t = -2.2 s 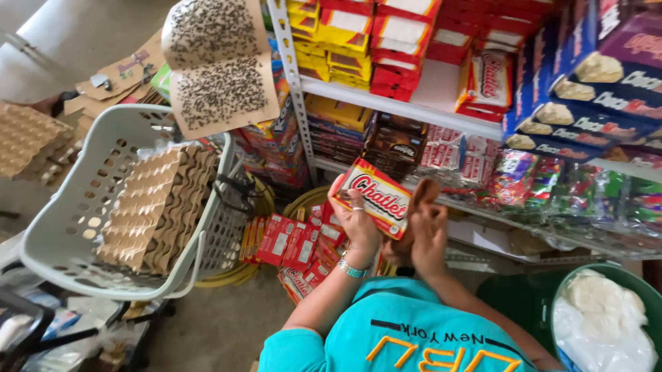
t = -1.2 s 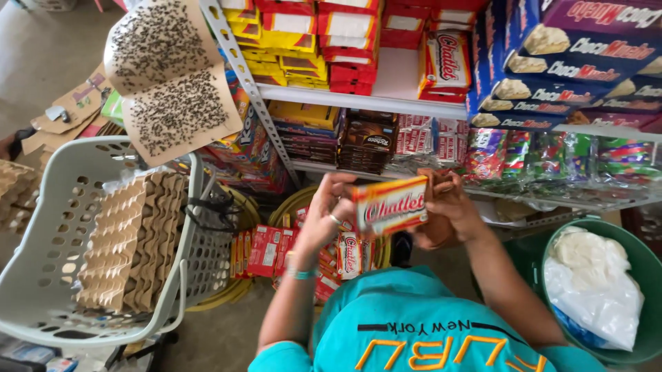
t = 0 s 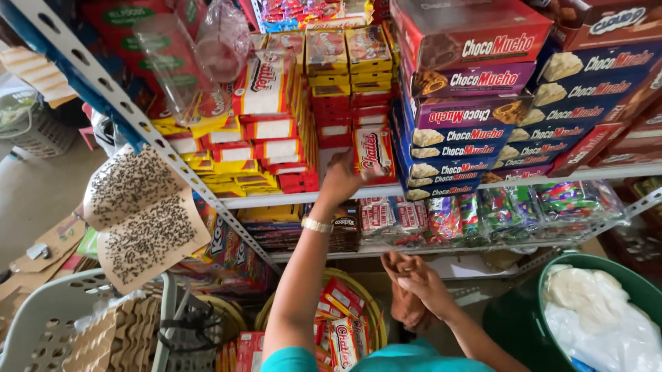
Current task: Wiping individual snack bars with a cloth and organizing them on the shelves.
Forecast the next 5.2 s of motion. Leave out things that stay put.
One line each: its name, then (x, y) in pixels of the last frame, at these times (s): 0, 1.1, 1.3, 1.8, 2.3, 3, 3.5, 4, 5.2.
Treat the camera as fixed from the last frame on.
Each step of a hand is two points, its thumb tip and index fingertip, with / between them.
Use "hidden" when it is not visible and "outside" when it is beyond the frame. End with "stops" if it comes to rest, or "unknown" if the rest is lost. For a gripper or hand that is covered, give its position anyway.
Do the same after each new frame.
brown wiping cloth: (404, 291) (395, 306) (391, 296) (383, 302) (394, 317) (376, 325) (377, 322) (292, 340) (322, 364)
red and yellow Chatlet snack pack: (373, 154) (372, 148) (372, 149) (378, 158) (348, 179) stops
red and yellow Chatlet snack pack: hidden hidden hidden hidden hidden (298, 366) (295, 370) (317, 288) (344, 318)
left hand: (379, 171)/(351, 145) (387, 183)/(367, 148) (370, 185)/(368, 150) (378, 193)/(377, 158) (278, 304)/(275, 283) (308, 366)/outside outside/(287, 367) (295, 302)/(321, 292) (328, 300)/(332, 282)
right hand: (403, 283)/(397, 264) (390, 298)/(386, 286) (387, 289)/(383, 265) (371, 292)/(373, 276) (385, 297)/(392, 281) (368, 320)/(372, 307) (368, 314)/(373, 303) (296, 355)/(284, 338) (324, 371)/(309, 367)

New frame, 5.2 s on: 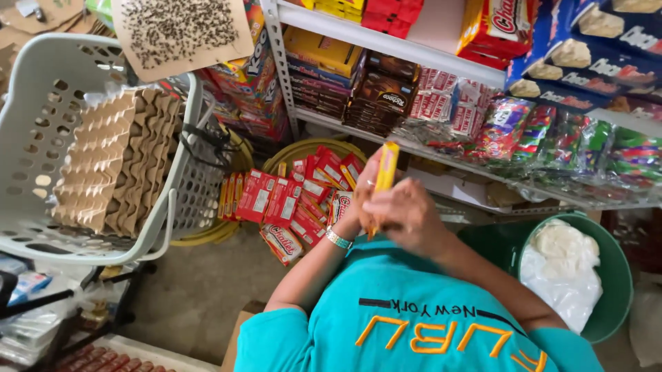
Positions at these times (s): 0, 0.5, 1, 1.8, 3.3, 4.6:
brown wiping cloth: (376, 210) (380, 195) (418, 161) (416, 172) (402, 203) (398, 193)
red and yellow Chatlet snack pack: (384, 184) (375, 186) (389, 193) (389, 194) (375, 180) (369, 152)
left hand: (378, 161)/(385, 145) (371, 162)/(385, 155) (397, 195)/(402, 159) (389, 170)/(389, 163) (345, 150)/(354, 167) (379, 156)/(366, 154)
right hand: (374, 218)/(365, 208) (369, 204)/(370, 192) (415, 163)/(416, 162) (405, 189)/(404, 183) (410, 189)/(413, 181) (397, 195)/(401, 185)

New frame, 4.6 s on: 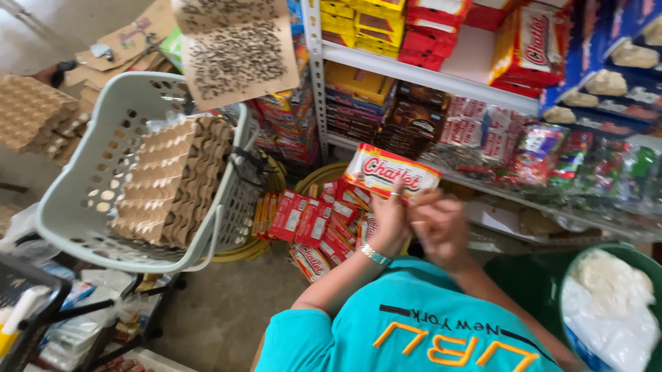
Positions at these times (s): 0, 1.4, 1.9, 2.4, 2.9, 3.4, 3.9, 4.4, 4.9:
brown wiping cloth: (422, 215) (477, 189) (478, 179) (469, 189) (464, 208) (442, 223) (476, 176) (473, 169) (454, 210)
red and yellow Chatlet snack pack: (392, 176) (414, 185) (455, 205) (436, 191) (431, 194) (434, 194) (443, 201) (435, 202) (415, 215)
left hand: (402, 180)/(389, 178) (405, 180)/(409, 173) (439, 195)/(463, 171) (414, 185)/(426, 175) (405, 197)/(418, 192) (395, 180)/(422, 176) (453, 218)/(453, 186) (437, 210)/(437, 180) (405, 177)/(410, 171)
right hand: (422, 217)/(425, 208) (480, 195)/(487, 186) (471, 185)/(487, 181) (456, 192)/(465, 185) (460, 209)/(453, 201) (442, 227)/(432, 214) (474, 179)/(477, 176) (468, 181)/(471, 176) (443, 206)/(454, 205)

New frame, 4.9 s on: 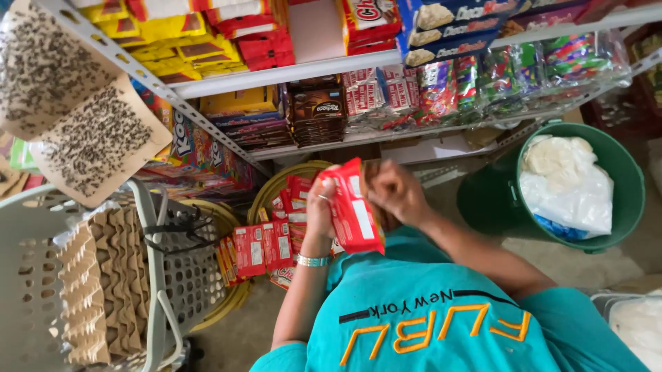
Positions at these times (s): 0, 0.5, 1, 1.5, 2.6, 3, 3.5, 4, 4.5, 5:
brown wiping cloth: (376, 193) (372, 189) (340, 156) (331, 182) (383, 142) (360, 107) (376, 169) (379, 187) (390, 198) (380, 201)
red and yellow Chatlet snack pack: (352, 207) (334, 189) (354, 208) (345, 206) (350, 110) (317, 47) (309, 9) stops
left hand: (328, 177)/(331, 167) (301, 172)/(306, 162) (318, 182)/(352, 176) (317, 183)/(322, 162) (344, 149)/(345, 139) (313, 90)/(323, 79) (315, 50)/(309, 43) (342, 57)/(329, 26) (333, 51)/(339, 31) (325, 48)/(336, 31)
right hand: (366, 194)/(375, 189) (367, 199)/(371, 191) (337, 169)/(336, 148) (335, 205)/(319, 188) (361, 145)/(364, 122) (347, 101)/(347, 56) (368, 158)/(368, 134) (370, 180)/(368, 163) (383, 191)/(381, 176) (371, 199)/(367, 184)

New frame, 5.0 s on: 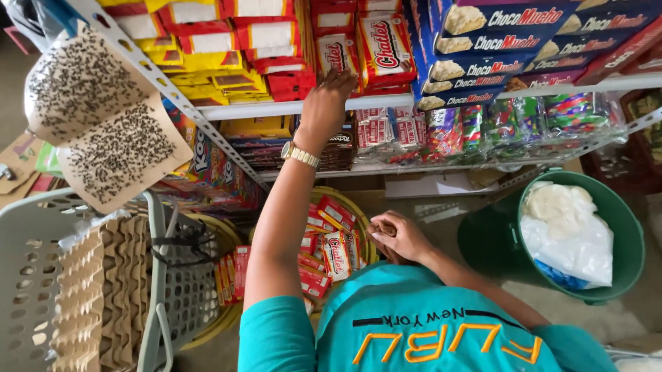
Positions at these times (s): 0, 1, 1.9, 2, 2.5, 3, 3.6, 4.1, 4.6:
brown wiping cloth: (385, 238) (391, 251) (409, 227) (403, 225) (341, 232) (365, 212) (356, 234) (370, 197) (355, 216)
red and yellow Chatlet snack pack: (336, 61) (333, 78) stops
red and yellow Chatlet snack pack: (336, 254) (336, 254) (331, 246) (328, 247) (334, 224) (364, 230) (354, 222) (360, 239) (349, 243)
left hand: (344, 93)/(355, 80) (332, 142)/(339, 118) (348, 247)/(323, 236) (341, 241)/(331, 236) (312, 228)/(352, 229) (335, 213)/(370, 227) (321, 214)/(358, 205) (328, 217)/(363, 228) (332, 218)/(358, 221)
right hand: (376, 235)/(373, 221) (391, 235)/(385, 230) (433, 194)/(405, 205) (433, 189)/(401, 200) (339, 245)/(349, 206) (368, 220)/(371, 218) (356, 242)/(363, 231) (366, 200)/(373, 196) (355, 231)/(360, 221)

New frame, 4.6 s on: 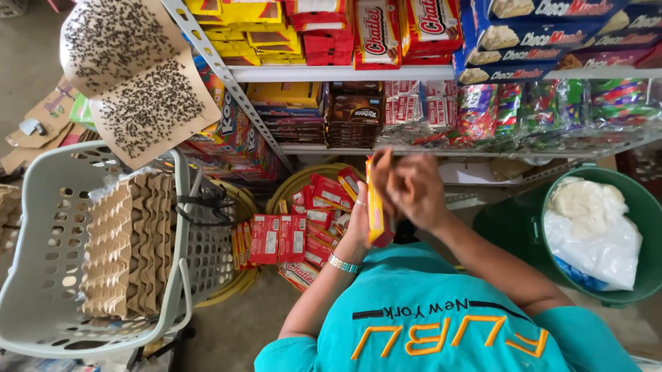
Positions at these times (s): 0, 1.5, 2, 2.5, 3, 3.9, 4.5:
brown wiping cloth: (385, 176) (392, 188) (369, 168) (360, 190) (368, 214) (362, 180) (381, 184)
red and yellow Chatlet snack pack: (376, 203) (370, 203) (389, 218) (368, 215) (361, 201) (370, 223) (372, 219)
left hand: (357, 182)/(382, 187) (328, 182)/(352, 164) (349, 180)/(387, 189) (327, 184)/(364, 178) (321, 179)/(356, 156) (351, 185)/(362, 178) (384, 217)/(374, 181)
right hand: (384, 191)/(389, 181) (395, 206)/(389, 192) (370, 182)/(367, 171) (357, 209)/(359, 193) (369, 227)/(368, 213) (365, 200)/(364, 180) (381, 187)/(385, 181)

